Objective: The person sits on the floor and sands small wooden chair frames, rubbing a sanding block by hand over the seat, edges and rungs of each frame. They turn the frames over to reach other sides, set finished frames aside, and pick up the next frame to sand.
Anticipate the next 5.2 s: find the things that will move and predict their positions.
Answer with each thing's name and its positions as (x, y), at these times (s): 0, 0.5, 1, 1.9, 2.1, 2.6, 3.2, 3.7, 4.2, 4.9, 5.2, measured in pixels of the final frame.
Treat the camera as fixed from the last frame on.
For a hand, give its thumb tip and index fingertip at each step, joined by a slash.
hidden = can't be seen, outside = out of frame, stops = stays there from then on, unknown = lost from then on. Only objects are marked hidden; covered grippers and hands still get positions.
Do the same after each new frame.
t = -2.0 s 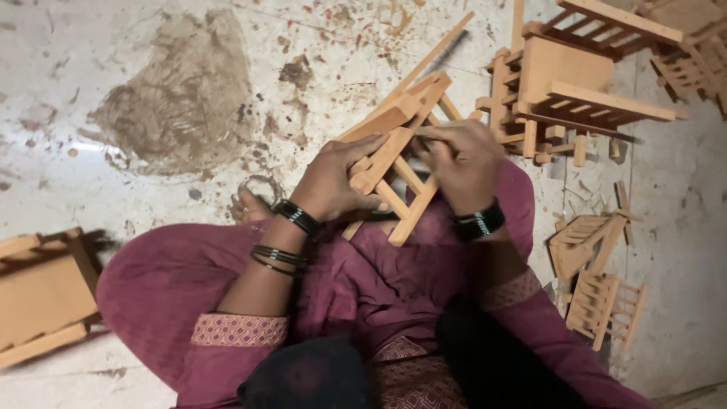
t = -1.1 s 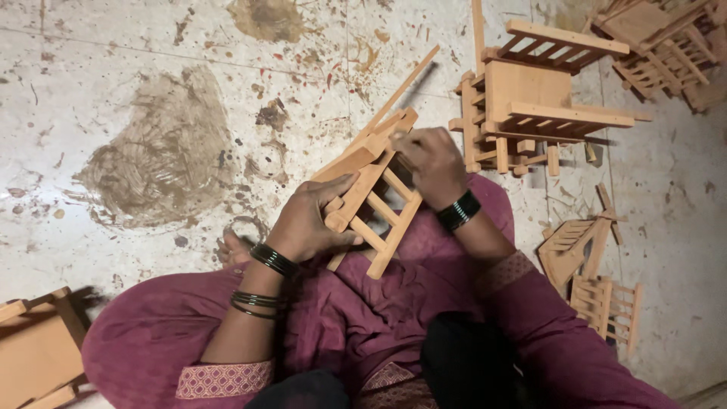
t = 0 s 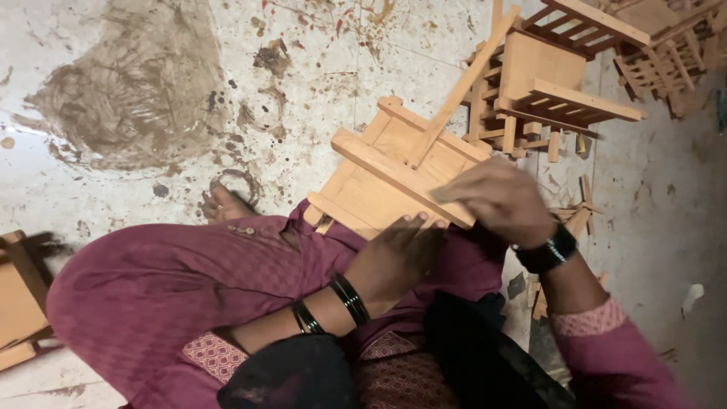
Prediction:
small wooden frame with slatted sides and long pole: (398, 176) (396, 175) (407, 190) (407, 243) (407, 240) (408, 236) (409, 235) (411, 215) (372, 141) (362, 145) (352, 124)
small piece of sandpaper: (441, 194) (372, 166) (447, 223) (545, 173) (484, 222) (491, 194) (432, 189) (464, 225) (326, 211) (381, 219) (478, 191)
left hand: (429, 267)/(441, 233) (424, 265)/(441, 232) (381, 180)/(363, 134) (396, 241)/(405, 174) (391, 243)/(402, 177) (394, 237)/(402, 171) (387, 197)/(399, 164) (383, 184)/(381, 139) (320, 125)/(302, 97) (304, 131)/(288, 99) (278, 111)/(261, 73)
right hand: (473, 194)/(451, 187) (374, 178)/(374, 176) (461, 233)/(452, 230) (541, 194)/(534, 179) (499, 240)/(483, 228) (506, 201)/(495, 195) (435, 212)/(421, 199) (494, 236)/(485, 228) (341, 221)/(326, 217) (392, 235)/(379, 225) (485, 183)/(474, 168)

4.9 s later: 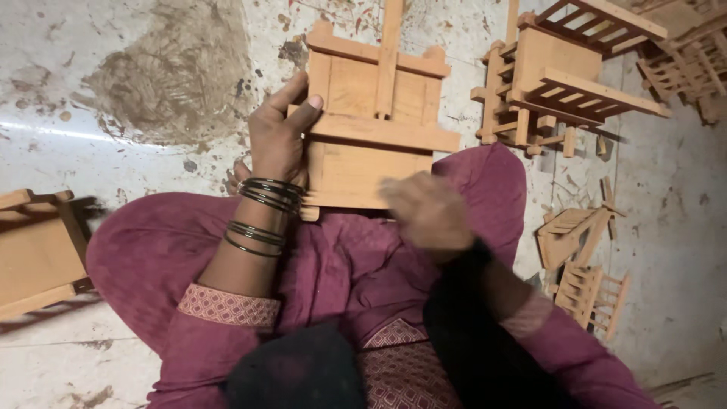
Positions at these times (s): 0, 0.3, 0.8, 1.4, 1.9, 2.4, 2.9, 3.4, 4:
small wooden frame with slatted sides and long pole: (375, 127) (365, 105) (375, 96) (345, 91) (334, 114) (331, 108) (331, 108) (337, 111) (337, 111)
small piece of sandpaper: (390, 187) (487, 169) (464, 158) (397, 133) (357, 119) (318, 73) (307, 58) (347, 159) (477, 164)
left hand: (319, 99)/(305, 73) (295, 78)/(282, 46) (291, 64)/(281, 10) (344, 88)/(269, 63) (305, 96)/(278, 68) (299, 77)/(279, 55) (299, 77)/(280, 58) (293, 99)/(243, 93) (423, 298)/(407, 280)
right hand: (399, 204)/(387, 194) (494, 160)/(483, 146) (467, 155)/(449, 148) (339, 149)/(361, 139) (361, 112)/(342, 101) (316, 95)/(305, 84) (311, 91)/(304, 58) (350, 173)/(347, 170) (491, 162)/(488, 154)

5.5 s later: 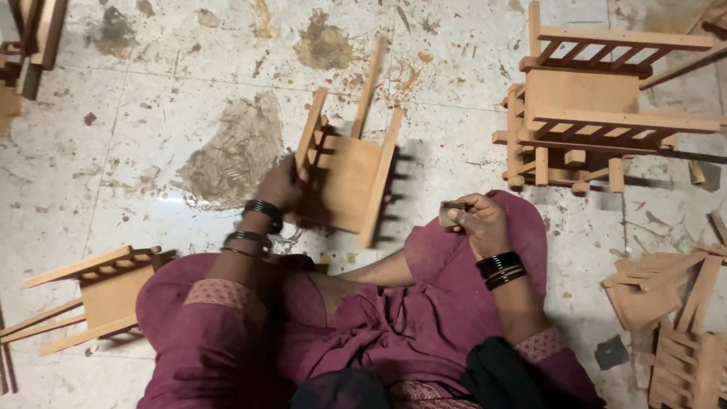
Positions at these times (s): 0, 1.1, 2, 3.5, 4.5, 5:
small wooden frame with slatted sides and long pole: (344, 180) (322, 182) (319, 181) (319, 184) (322, 191) (322, 191)
small piece of sandpaper: (452, 214) (421, 130) (383, 151) (353, 143) hidden hidden
left hand: (309, 177)/(301, 156) (296, 137)/(296, 118) (295, 135)/(298, 118) (261, 150)/(261, 134) outside/(172, 371) outside
right hand: (453, 213)/(455, 205) (416, 141)/(413, 141) (394, 164)/(386, 156) (347, 149)/(346, 141) (335, 235)/(353, 223) outside

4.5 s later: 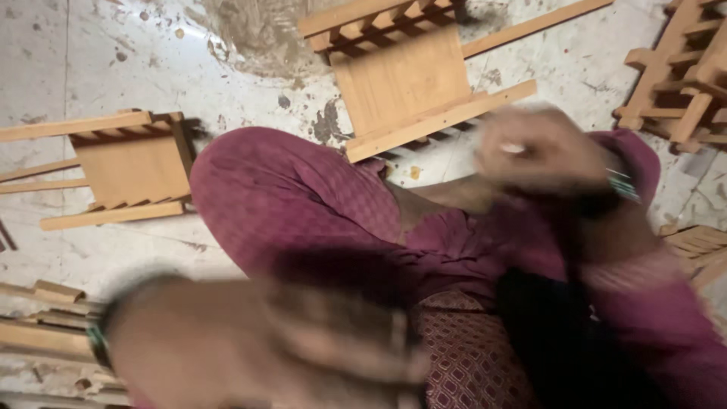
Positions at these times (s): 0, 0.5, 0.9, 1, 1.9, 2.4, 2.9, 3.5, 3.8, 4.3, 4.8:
small wooden frame with slatted sides and long pole: (403, 80) (403, 80) (403, 80) (403, 80) (403, 80) (403, 80) (403, 80) (410, 75) (411, 78) (430, 53) (421, 53)
small piece of sandpaper: hidden hidden hidden hidden hidden hidden (400, 199) (517, 78) (471, 99) (528, 88) (485, 78)
left hand: outside/(371, 378) (98, 373)/outside outside/(277, 352) outside outside/(426, 404) (305, 377)/(283, 373) (382, 45)/outside (363, 10)/(364, 8) (361, 17)/(362, 12) (381, 25)/(366, 13) (374, 54)/outside
right hand: (481, 181)/(503, 168) outside/(610, 401) outside outside outside (656, 288)/(643, 288) (417, 198)/(411, 192) (506, 107)/(502, 79) (476, 129)/(464, 111) (526, 100)/(527, 95) (482, 91)/(479, 77)

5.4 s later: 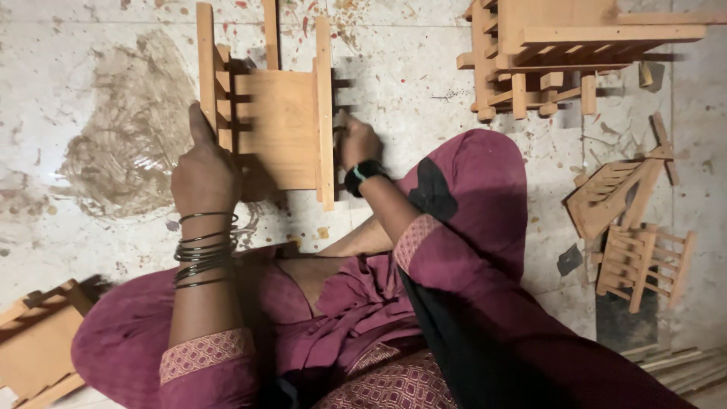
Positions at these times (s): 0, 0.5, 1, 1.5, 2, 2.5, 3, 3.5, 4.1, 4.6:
small wooden frame with slatted sides and long pole: (273, 128) (282, 110) (282, 107) (281, 108) (278, 101) (276, 101) (275, 110) (285, 107) stops
small piece of sandpaper: (341, 117) (392, 88) (319, 143) (315, 142) (284, 139) (217, 82) (250, 49) (281, 78) (306, 128) (283, 138)
left hand: (227, 155)/(187, 104) (251, 155)/(218, 108) (280, 150)/(210, 116) (274, 159)/(216, 111) (275, 158)/(219, 114) (272, 158)/(215, 107) (273, 157)/(219, 109) (274, 154)/(220, 111) (271, 158)/(223, 111) (267, 157)/(222, 108)
right hand: (342, 129)/(340, 119) (383, 96)/(389, 71) (312, 158)/(306, 145) (323, 170)/(313, 141) (290, 161)/(273, 127) (218, 112)/(195, 80) (256, 79)/(237, 38) (288, 126)/(273, 76) (318, 166)/(293, 126) (292, 158)/(270, 127)

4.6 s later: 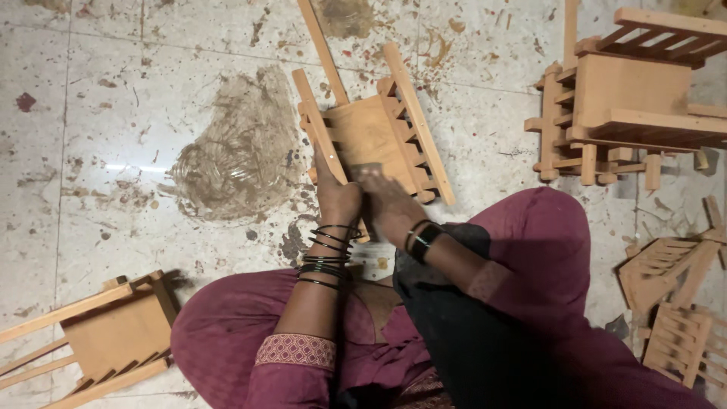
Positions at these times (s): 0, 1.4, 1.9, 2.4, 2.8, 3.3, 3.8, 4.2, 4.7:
small wooden frame with slatted sides and long pole: (366, 145) (365, 144) (367, 144) (366, 151) (367, 148) (369, 149) (371, 148) (375, 148) (378, 168)
small piece of sandpaper: (367, 173) (370, 179) (369, 181) (376, 107) (389, 148) (374, 182) (346, 144) (354, 134) hidden
left hand: (349, 188)/(318, 139) (346, 191)/(321, 141) (350, 191)/(321, 139) (348, 186)/(318, 138) (352, 188)/(321, 138) (348, 181)/(326, 138) (356, 189)/(327, 140) (349, 147)/(329, 119) (345, 161)/(340, 120)
right hand: (373, 192)/(357, 161) (378, 210)/(365, 175) (373, 212)/(363, 174) (369, 154)/(368, 104) (382, 189)/(379, 146) (375, 213)/(363, 181) (349, 172)/(337, 143) (349, 182)/(343, 129) (366, 202)/(359, 197)

